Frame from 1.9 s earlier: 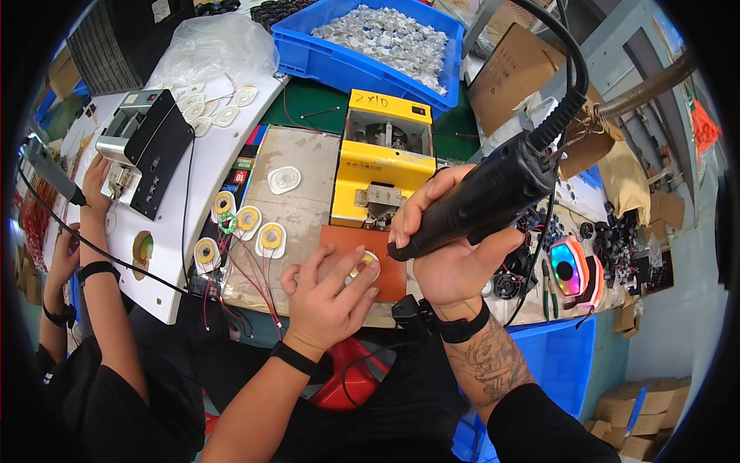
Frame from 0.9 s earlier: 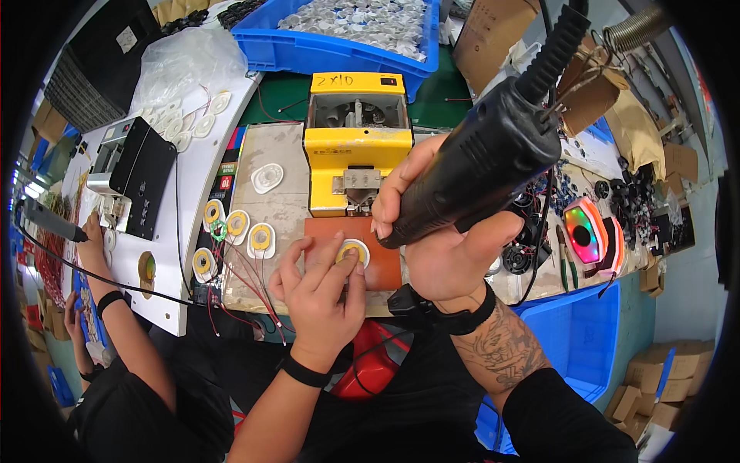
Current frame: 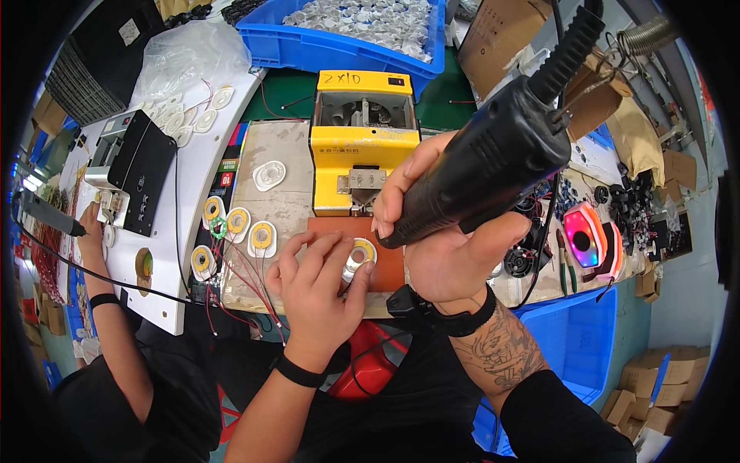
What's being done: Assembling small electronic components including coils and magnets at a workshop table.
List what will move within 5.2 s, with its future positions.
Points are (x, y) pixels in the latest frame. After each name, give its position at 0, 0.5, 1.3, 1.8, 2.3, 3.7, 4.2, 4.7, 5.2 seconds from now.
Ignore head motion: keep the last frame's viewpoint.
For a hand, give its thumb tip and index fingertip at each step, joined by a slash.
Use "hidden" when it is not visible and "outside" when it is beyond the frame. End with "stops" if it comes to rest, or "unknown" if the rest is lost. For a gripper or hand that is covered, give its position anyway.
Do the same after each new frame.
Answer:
left hand: (362, 271)/(348, 242) (358, 267)/(350, 246) (356, 271)/(354, 257) (361, 275)/(361, 263) (358, 272)/(360, 261) (363, 274)/(354, 250) (358, 273)/(353, 251) (359, 270)/(359, 251) (364, 268)/(362, 242)

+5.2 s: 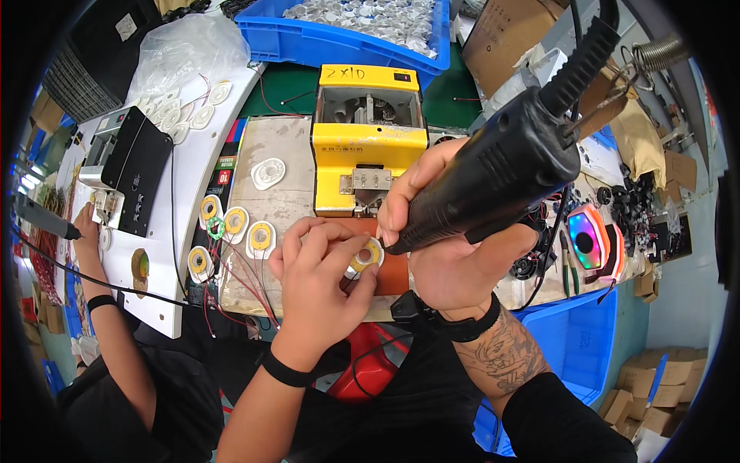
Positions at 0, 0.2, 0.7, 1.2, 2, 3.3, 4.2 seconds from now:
black electric screwdriver: (491, 174) (490, 173) (492, 174) (488, 178) (492, 184) (503, 186) (516, 195)
yellow coil in white holder: (365, 255) (366, 253) (365, 251) (364, 252) (358, 247) (353, 243) (347, 250)
left hand: (367, 271)/(365, 244) (367, 272)/(364, 244) (362, 270)/(364, 243) (361, 273)/(365, 247) (358, 260)/(361, 247) (351, 237)/(346, 236) (346, 270)/(347, 256)
right hand: (553, 242)/(410, 176) (544, 243)/(411, 178) (553, 240)/(411, 179) (554, 236)/(417, 176) (552, 257)/(415, 183) (570, 264)/(423, 184) (585, 266)/(428, 184)

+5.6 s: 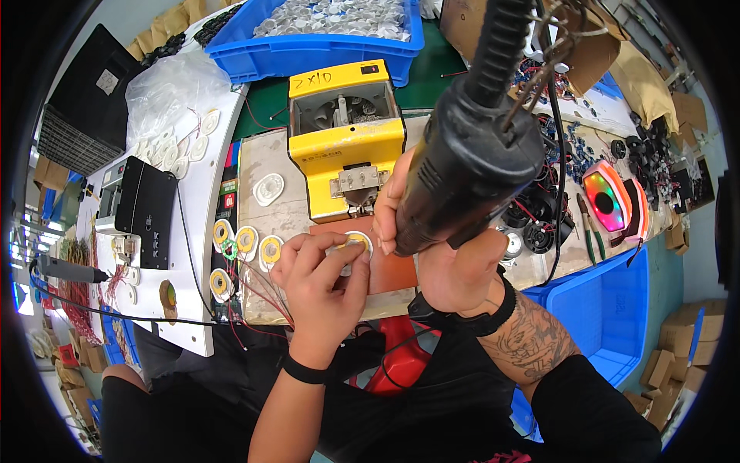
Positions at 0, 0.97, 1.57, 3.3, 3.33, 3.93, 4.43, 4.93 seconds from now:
black electric screwdriver: (465, 171) hidden (449, 160) (427, 74) (433, 65) (465, 10) (422, 140) (440, 123)
left hand: (361, 260)/(360, 251) (357, 266)/(354, 256) (359, 267)/(357, 259) (355, 265)/(346, 246) (355, 264)/(347, 246) (370, 279)/(363, 258) (373, 287)/(360, 256) (373, 285)/(360, 256)

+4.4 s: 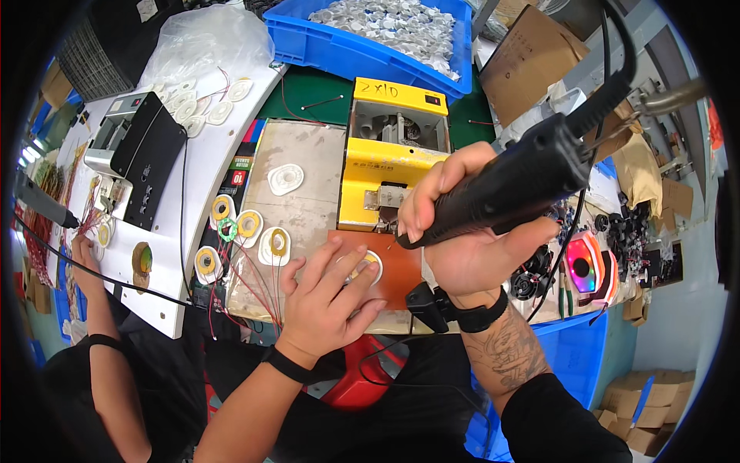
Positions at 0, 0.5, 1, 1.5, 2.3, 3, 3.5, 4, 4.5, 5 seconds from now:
black electric screwdriver: (497, 188) (516, 180) (572, 99) (486, 166) (478, 202) (467, 217) (481, 156) (485, 204) (445, 219) (441, 218)
right hand: (574, 237)/(446, 178) (591, 226)/(471, 163) (645, 143)/(547, 63) (554, 217)/(435, 149) (542, 255)/(423, 189) (522, 276)/(411, 208) (547, 208)/(424, 144) (567, 257)/(424, 184) (519, 281)/(387, 207) (516, 276)/(388, 206)

